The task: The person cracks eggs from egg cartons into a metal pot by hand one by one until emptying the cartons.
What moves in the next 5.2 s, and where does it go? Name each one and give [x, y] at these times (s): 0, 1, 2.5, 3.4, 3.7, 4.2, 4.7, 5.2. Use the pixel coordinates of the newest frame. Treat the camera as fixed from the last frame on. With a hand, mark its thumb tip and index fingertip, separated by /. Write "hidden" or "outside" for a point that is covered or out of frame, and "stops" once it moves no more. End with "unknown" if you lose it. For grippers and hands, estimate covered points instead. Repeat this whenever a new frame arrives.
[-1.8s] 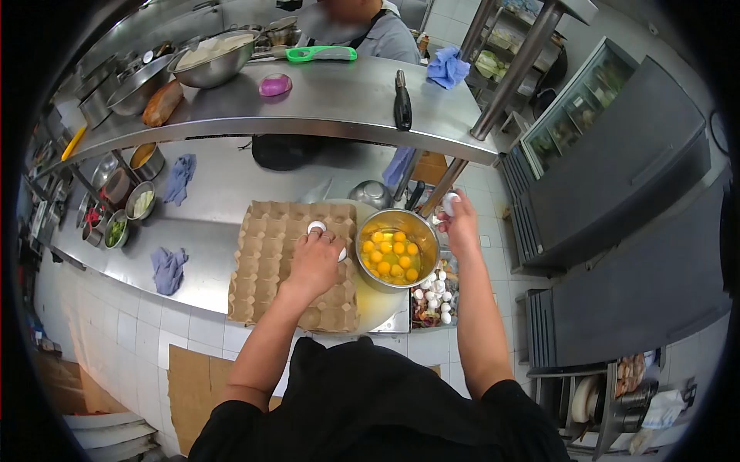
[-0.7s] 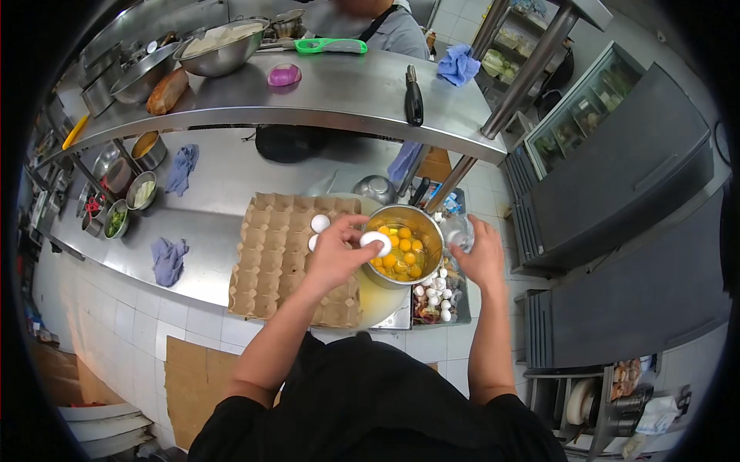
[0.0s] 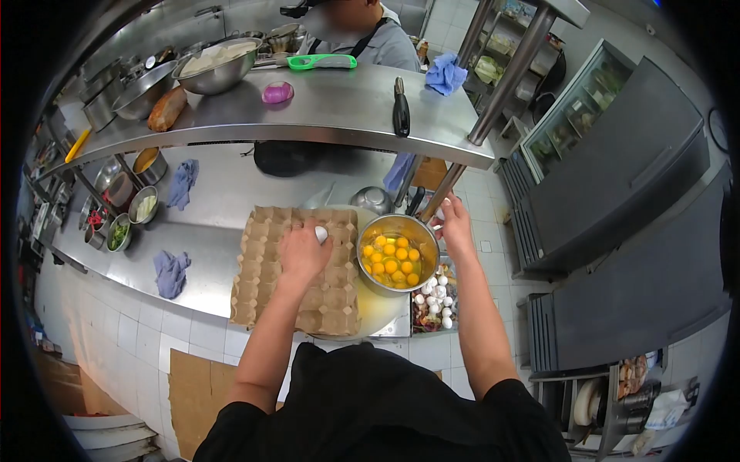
brown cardboard egg tray: [295, 269] [295, 269] [295, 269] [295, 269] [295, 269] [299, 269] [299, 271] [258, 265]
white egg: [443, 211] [387, 227] hidden hidden hidden hidden hidden hidden
white egg: [320, 233] [328, 235] [422, 230] [466, 235] hidden hidden hidden hidden
white egg: hidden hidden [315, 245] [363, 256] [399, 264] [459, 208] [399, 237] [397, 239]
left hand: [329, 234]/[314, 218] [330, 235]/[321, 225] [321, 248]/[308, 242] [360, 250]/[358, 246] [391, 257]/[391, 254] [249, 264]/[230, 256] [237, 274]/[234, 276] [192, 265]/[190, 266]
right hand: [452, 197]/[451, 190] [377, 230]/[386, 213] [403, 231]/[408, 225] [455, 236]/[471, 212] [387, 274]/[386, 240] [460, 203]/[459, 194] [390, 238]/[400, 232] [392, 237]/[402, 220]

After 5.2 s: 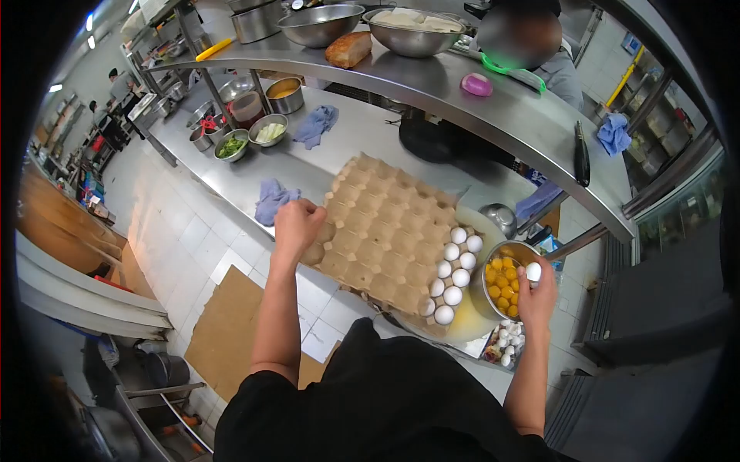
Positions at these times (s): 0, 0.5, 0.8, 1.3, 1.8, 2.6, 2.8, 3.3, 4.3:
brown cardboard egg tray: [380, 234] [316, 187] stops
white egg: [533, 271] [536, 274] [533, 274] [579, 306] hidden hidden hidden hidden hidden
white egg: hidden [349, 266] [349, 266] [349, 266] [401, 270] [565, 260] [569, 273] [517, 267] hidden
white egg: hidden [360, 249] [360, 249] [360, 249] [360, 248] [361, 246] [358, 247] [360, 240] [502, 304]
left hand: [319, 208]/[314, 208] [272, 209]/[270, 219] [341, 245]/[335, 228] [360, 270]/[351, 260] [407, 270]/[408, 248] [367, 250]/[360, 229] [365, 253]/[358, 238] [368, 243]/[358, 231] [506, 302]/[509, 291]
right hand: [523, 267]/[537, 255] [526, 268]/[536, 259] [526, 269]/[537, 258] [572, 296]/[582, 292] [556, 312]/[573, 300] [577, 254]/[578, 247] [577, 266]/[577, 254] [509, 266]/[519, 261] [524, 308]/[535, 281]

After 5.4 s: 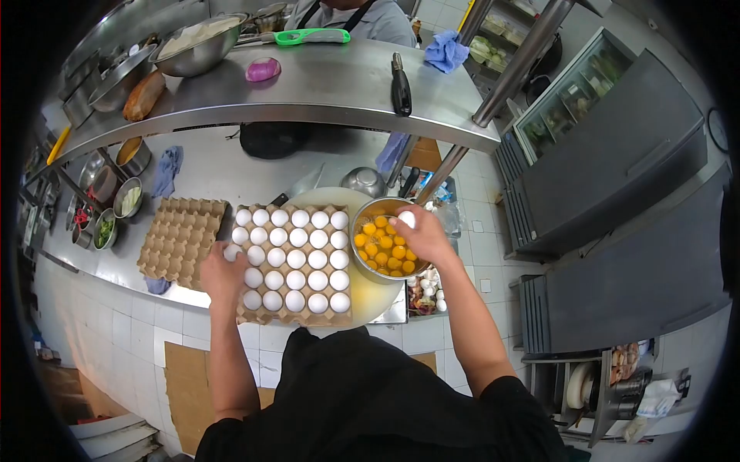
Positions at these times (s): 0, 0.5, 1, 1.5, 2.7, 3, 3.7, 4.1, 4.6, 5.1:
white egg: [406, 219] [431, 203] hidden hidden hidden hidden hidden hidden hidden hidden
white egg: [232, 252] [291, 251] [378, 256] [439, 195] [469, 217] hidden hidden hidden hidden hidden
white egg: [240, 234] [240, 234] [240, 234] hidden [331, 236] [388, 252] [451, 204] [394, 218] [471, 207] hidden
white egg: [243, 216] [243, 216] [243, 216] [243, 216] [243, 216] [243, 216] [246, 215] [240, 210] [323, 224] [421, 219]
left hand: [239, 253]/[228, 246] [296, 255]/[285, 238] [377, 255]/[367, 229] [261, 226]/[245, 206] [329, 235]/[326, 223] [382, 246]/[377, 231] [247, 218]/[239, 206] [247, 208]/[234, 202] [316, 221]/[313, 209] [373, 228]/[362, 205]
right hand: [393, 217]/[401, 209] [418, 198]/[433, 181] [396, 250]/[406, 216] [449, 176]/[445, 171] [461, 215]/[481, 196] [377, 271]/[376, 229] [460, 192]/[452, 183] [379, 217]/[390, 209] [452, 200]/[472, 183] [410, 223]/[413, 199]

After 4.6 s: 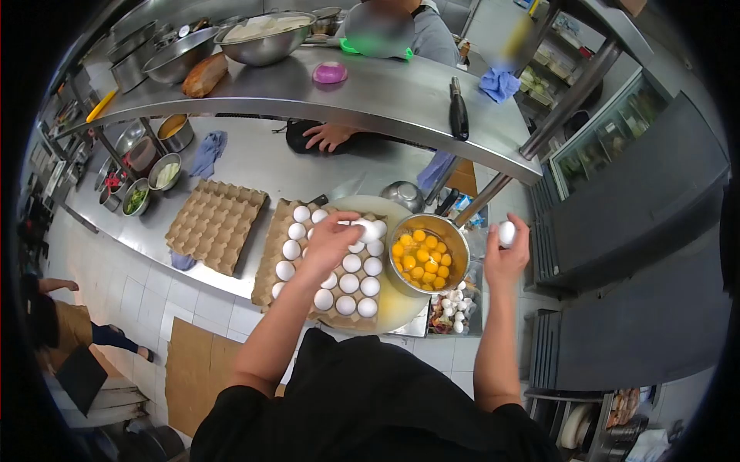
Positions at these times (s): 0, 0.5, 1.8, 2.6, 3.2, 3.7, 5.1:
white egg: [365, 230] [454, 242] [437, 230] hidden hidden hidden hidden
white egg: [302, 214] [302, 214] [366, 230] [479, 226] [475, 233] [432, 237] hidden
white egg: [291, 249] [291, 249] [291, 249] [291, 249] [292, 246] [298, 240] [515, 211]
left hand: [360, 226]/[357, 214] [415, 240]/[406, 217] [366, 226]/[363, 216] [394, 245]/[383, 222] [302, 244]/[288, 236] [309, 240]/[293, 233] [337, 256]/[319, 234]
right hand: [490, 225]/[510, 211] [450, 241]/[455, 219] [423, 230]/[437, 211] [469, 224]/[476, 208] [471, 225]/[472, 216] [420, 237]/[432, 232] [514, 204]/[519, 197]

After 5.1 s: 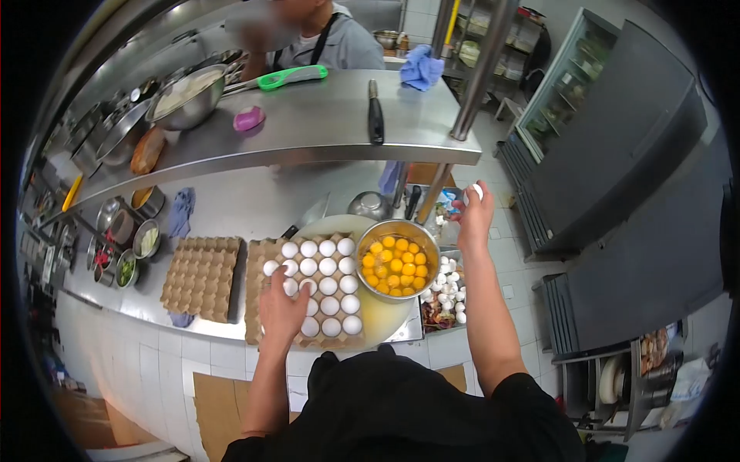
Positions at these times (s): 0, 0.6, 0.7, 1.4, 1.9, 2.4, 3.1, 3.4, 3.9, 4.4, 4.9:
white egg: [474, 193] [412, 237] [400, 241] [401, 227] hidden hidden hidden hidden hidden hidden hidden
white egg: hidden [265, 303] [263, 300] [314, 290] [356, 290] [479, 194] [404, 232] [394, 232] hidden hidden hidden
white egg: [271, 268] [271, 268] [271, 268] [271, 268] [271, 268] [271, 268] [268, 264] [290, 261] [363, 285] [468, 197] [426, 236]
left hand: [307, 284]/[285, 268] [273, 300]/[262, 297] [270, 296]/[258, 292] [319, 288]/[308, 280] [356, 286]/[349, 272] [308, 265]/[290, 249] [276, 265]/[265, 255] [289, 258]/[283, 251] [361, 283]/[354, 264] [322, 304]/[311, 277] [266, 333]/[268, 318]
right hand: [469, 187]/[475, 178] [396, 242]/[403, 229] [384, 244]/[395, 230] [381, 234]/[393, 210] [452, 247]/[460, 229] [466, 187]/[468, 176] [391, 235]/[396, 233] [381, 241]/[392, 217] [460, 250]/[476, 230] [459, 187]/[461, 178] [408, 242]/[409, 232]

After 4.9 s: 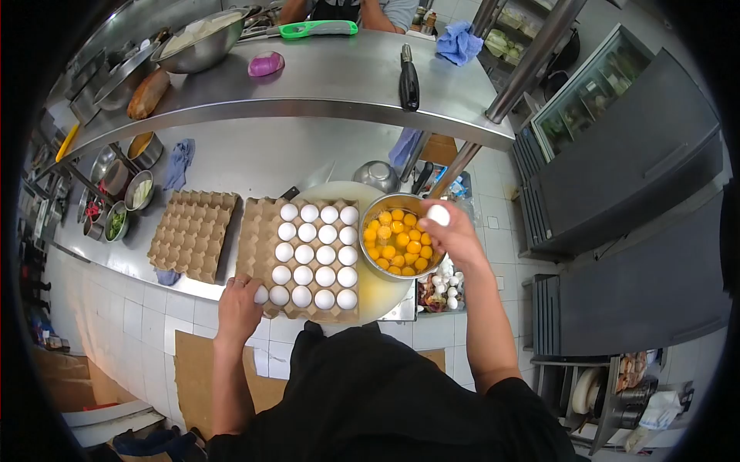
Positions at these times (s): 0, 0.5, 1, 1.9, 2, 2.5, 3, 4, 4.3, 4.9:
white egg: [438, 216] [398, 217] [464, 230] hidden hidden hidden hidden hidden hidden hidden
white egg: [260, 295] [253, 284] [338, 277] [469, 194] [472, 202] [405, 220] [491, 210] hidden hidden hidden
white egg: [289, 213] [289, 213] [289, 213] [288, 212] [290, 212] [303, 211] [349, 226] [468, 200] [422, 218] [393, 225]
white egg: [287, 231] [287, 231] [287, 231] [287, 231] [287, 231] [287, 231] [287, 231] [288, 230] [281, 227] [334, 229]
left hand: [255, 300]/[259, 284] [253, 296]/[244, 276] [339, 287]/[332, 252] [292, 211]/[277, 196] [293, 213]/[280, 201] [303, 208]/[292, 198] [345, 222]/[344, 213] [292, 233]/[279, 222] [291, 228]/[278, 220] [331, 226]/[328, 217]
right hand: [420, 220]/[421, 209] [385, 221]/[400, 209] [466, 223]/[483, 207] [479, 178]/[470, 172] [478, 187]/[471, 180] [392, 221]/[403, 217] [472, 202]/[481, 192] [476, 187]/[465, 178] [408, 208]/[406, 212] [380, 227]/[396, 215]

